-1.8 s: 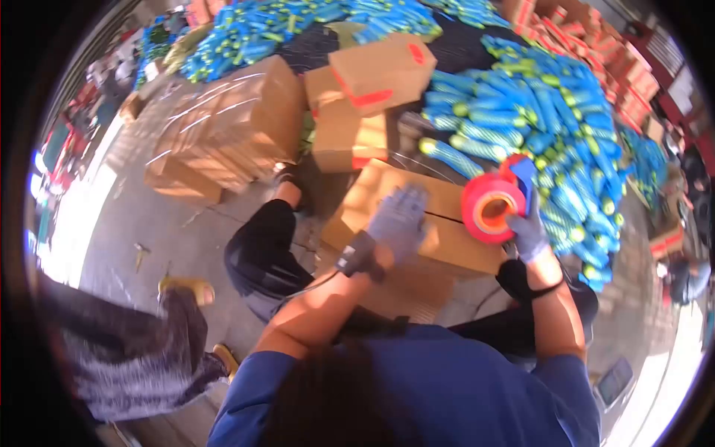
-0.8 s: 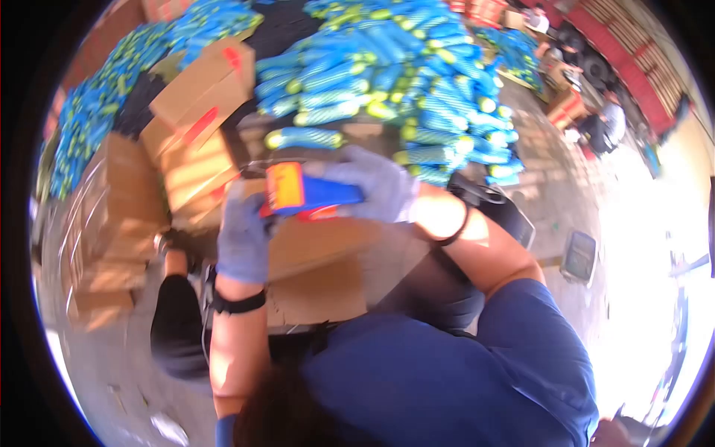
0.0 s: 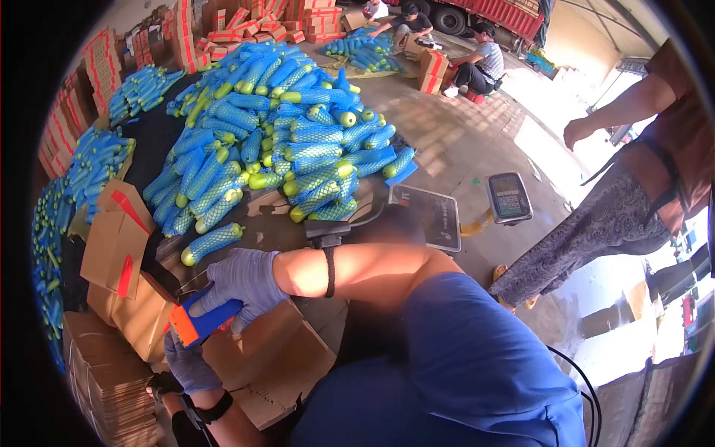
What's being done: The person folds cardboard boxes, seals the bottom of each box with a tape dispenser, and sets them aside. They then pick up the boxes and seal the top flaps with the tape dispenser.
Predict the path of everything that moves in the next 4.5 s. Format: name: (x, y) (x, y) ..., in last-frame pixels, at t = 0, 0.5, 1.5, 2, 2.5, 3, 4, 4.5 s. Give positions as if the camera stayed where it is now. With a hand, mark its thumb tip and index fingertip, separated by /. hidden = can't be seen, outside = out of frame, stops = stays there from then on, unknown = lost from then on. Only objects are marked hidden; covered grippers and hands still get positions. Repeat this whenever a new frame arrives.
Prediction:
red and blue tape dispenser: (204, 316) (184, 337) (186, 340) (221, 304) (306, 249) (301, 283) (180, 277) (219, 275)
brown cardboard box: (246, 341) (246, 341) (193, 378) (212, 348) (220, 332) (217, 329) (138, 369) (76, 316)
brown cardboard box: (285, 374) (285, 374) (285, 374) (285, 374) (285, 374) (285, 374) (285, 374) (231, 343)
left hand: (171, 330)/(171, 320) (149, 377)/(158, 384) (153, 372)/(145, 348) (207, 338)/(170, 329) (217, 340)/(183, 326) (286, 303)/(263, 269) (179, 390)/(144, 375) (191, 365)/(188, 369)
right hand: (241, 330)/(197, 310) (205, 332)/(180, 330) (195, 345)/(177, 339) (243, 303)/(213, 305) (320, 241)/(298, 252) (279, 271)/(276, 267) (193, 261)/(169, 256) (226, 267)/(222, 266)

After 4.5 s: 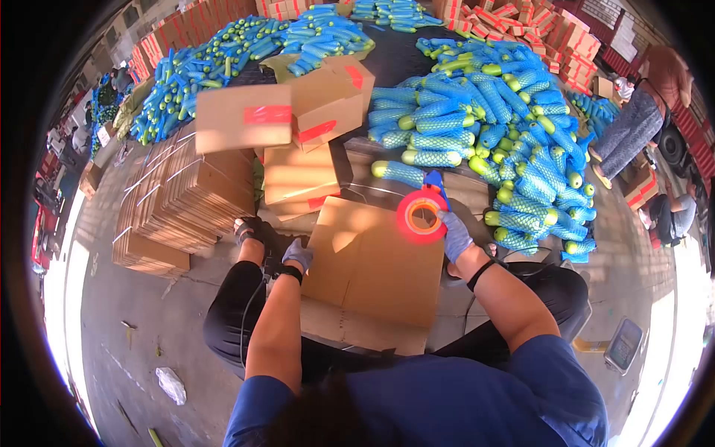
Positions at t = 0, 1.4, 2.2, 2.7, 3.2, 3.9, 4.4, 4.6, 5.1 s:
red and blue tape dispenser: (423, 211) (428, 263) (397, 283) (385, 295) (312, 361) (455, 243) (434, 242) (442, 237) (465, 268)
brown cardboard box: (244, 117) (258, 197) stops
brown cardboard box: (369, 263) (397, 256) (402, 249) (415, 258) (425, 262) (404, 276) (426, 262) (415, 264) (400, 261)
left hand: (312, 244)/(302, 243) (313, 264)/(323, 257) (327, 253)/(325, 246) (330, 248)/(330, 241) (388, 218)/(381, 215) (382, 215)/(375, 208) (402, 279)/(376, 267) (390, 260)/(369, 272) (386, 235)/(376, 198)
right hand: (438, 212)/(430, 207) (451, 283)/(440, 245) (428, 284)/(423, 264) (417, 308)/(407, 277) (356, 361)/(331, 329) (487, 232)/(440, 219) (466, 239)/(430, 217) (477, 234)/(440, 210) (488, 282)/(469, 256)

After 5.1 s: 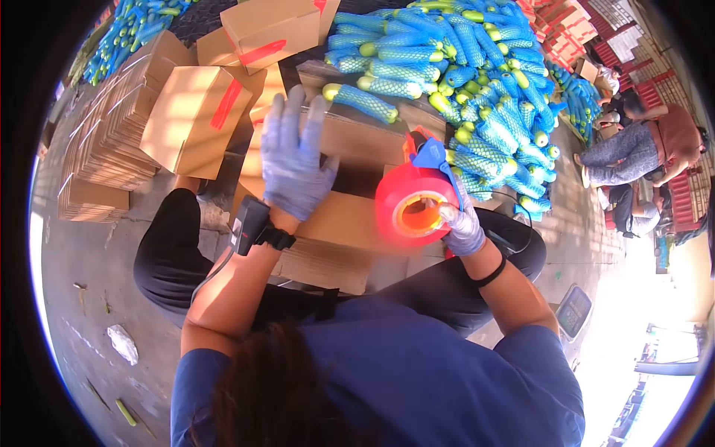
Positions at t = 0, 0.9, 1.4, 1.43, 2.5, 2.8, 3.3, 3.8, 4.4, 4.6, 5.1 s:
red and blue tape dispenser: (418, 196) (397, 183) (382, 188) (381, 187) (315, 173) (327, 175) (498, 224) (428, 220) (451, 154) (420, 164) outside
brown cardboard box: (341, 179) (331, 194) (317, 193) (317, 193) (327, 201) (348, 206) (350, 194) (348, 187) (317, 183) (319, 185) outside
left hand: (328, 150)/(320, 103) (338, 186)/(341, 177) (341, 166)/(348, 175) (338, 165)/(343, 175) (222, 134)/(256, 107) (248, 135)/(269, 112) (341, 184)/(341, 142) (386, 218)/(398, 170) (277, 171)/(267, 138) (264, 188)/(266, 166) (118, 92)/(77, 97)
right hand: (445, 213)/(423, 183) (415, 216)/(413, 159) (403, 230)/(397, 167) (402, 230)/(396, 168) (341, 190)/(324, 168) (352, 204)/(329, 174) (517, 243)/(495, 219) (423, 218)/(418, 208) (463, 156)/(447, 149) (445, 162)/(423, 152) outside

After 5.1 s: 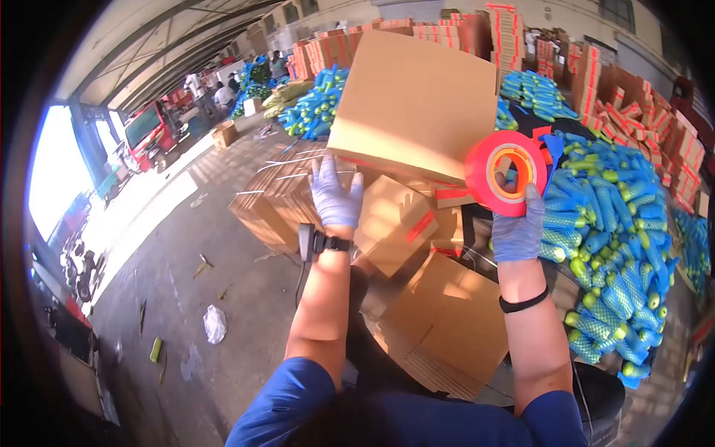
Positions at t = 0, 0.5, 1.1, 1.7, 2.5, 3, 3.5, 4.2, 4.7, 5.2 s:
red and blue tape dispenser: (511, 170) (530, 297) (528, 319) (503, 301) (486, 333) (484, 343) (412, 357) (543, 301) (527, 296) (548, 314)
brown cardboard box: (413, 106) (400, 161) stops
brown cardboard box: (447, 318) (450, 326) (459, 323) (497, 291) (506, 313) (497, 314) (489, 315) (488, 313) (494, 315) (486, 314)
left hand: (367, 182)/(332, 159) (426, 283)/(414, 280) (412, 286)/(413, 286) (408, 284)/(417, 274) (427, 268)/(421, 263) (434, 274)/(434, 272) (489, 269)/(487, 259) (488, 272)/(488, 266) (468, 317)/(461, 281) (481, 304)/(479, 298)
right hand: (536, 193)/(518, 178) (535, 300)/(535, 297) (531, 325)/(521, 326) (514, 325)/(517, 295) (500, 349)/(506, 326) (500, 364)/(506, 336) (444, 373)/(445, 348) (564, 304)/(541, 279) (542, 310)/(529, 286) (555, 334)/(558, 300)

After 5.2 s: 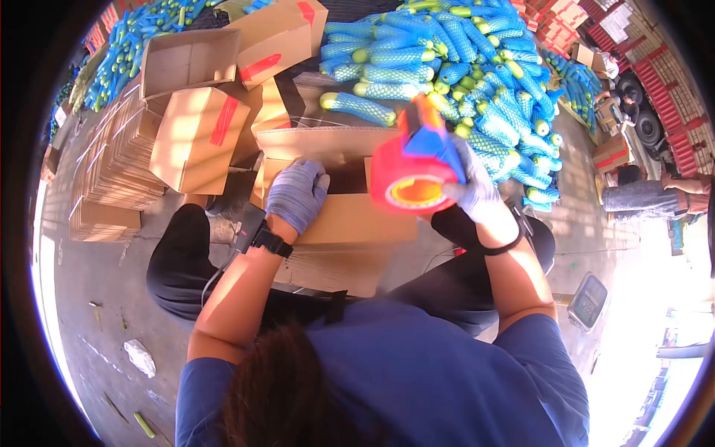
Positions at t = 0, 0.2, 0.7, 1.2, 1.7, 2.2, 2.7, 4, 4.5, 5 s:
red and blue tape dispenser: (416, 165) (394, 193) (394, 190) (367, 180) (358, 186) (304, 189) (310, 187) (438, 208) (421, 211) (384, 160)
brown cardboard box: (335, 188) (332, 185) (321, 207) (320, 209) (320, 209) (330, 206) (326, 206) (345, 201) (326, 198) (319, 209)
left hand: (322, 178)/(317, 173) (318, 161)/(311, 137) (331, 215)/(332, 192) (300, 166)/(324, 175) (309, 173)/(313, 178) (248, 201)/(253, 205) (242, 165)/(234, 148) (338, 190)/(342, 152) (387, 247)/(403, 205) (279, 241)/(261, 214)
right hand: (437, 192)/(424, 144) (411, 227)/(409, 177) (408, 225)/(406, 176) (397, 209)/(381, 163) (389, 225)/(368, 178) (333, 206)/(303, 188) (336, 201)/(308, 186) (427, 213)/(412, 202) (416, 200)/(412, 189) (404, 165)/(391, 153)

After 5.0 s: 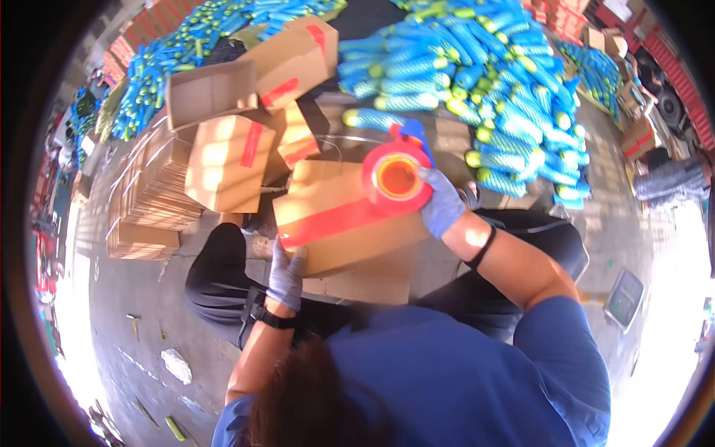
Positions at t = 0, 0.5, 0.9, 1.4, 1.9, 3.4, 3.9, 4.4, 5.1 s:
red and blue tape dispenser: (399, 170) (312, 31) (405, 180) (409, 191) (359, 229) (305, 297) (413, 202) (383, 186) (394, 154)
brown cardboard box: (346, 221) outside (379, 78) stops
brown cardboard box: (363, 282) (363, 282) (354, 218) (360, 207) (376, 185) (371, 186) (356, 206) (364, 197) (359, 202)
left hand: (306, 252)/(289, 228) (191, 104)/(170, 83) (304, 210)/(298, 203) (288, 198)/(292, 189) (277, 188)/(290, 175) (304, 163)/(299, 165) (338, 160)/(329, 155) (333, 160)/(319, 144) (349, 209)/(327, 215)
right hand: (418, 173)/(406, 162) (342, 42)/(343, 34) (418, 180)/(407, 175) (414, 189)/(414, 187) (392, 244)/(375, 205) (345, 302)/(330, 270) (440, 233)/(406, 186) (405, 184)/(382, 168) (417, 160)/(400, 132)

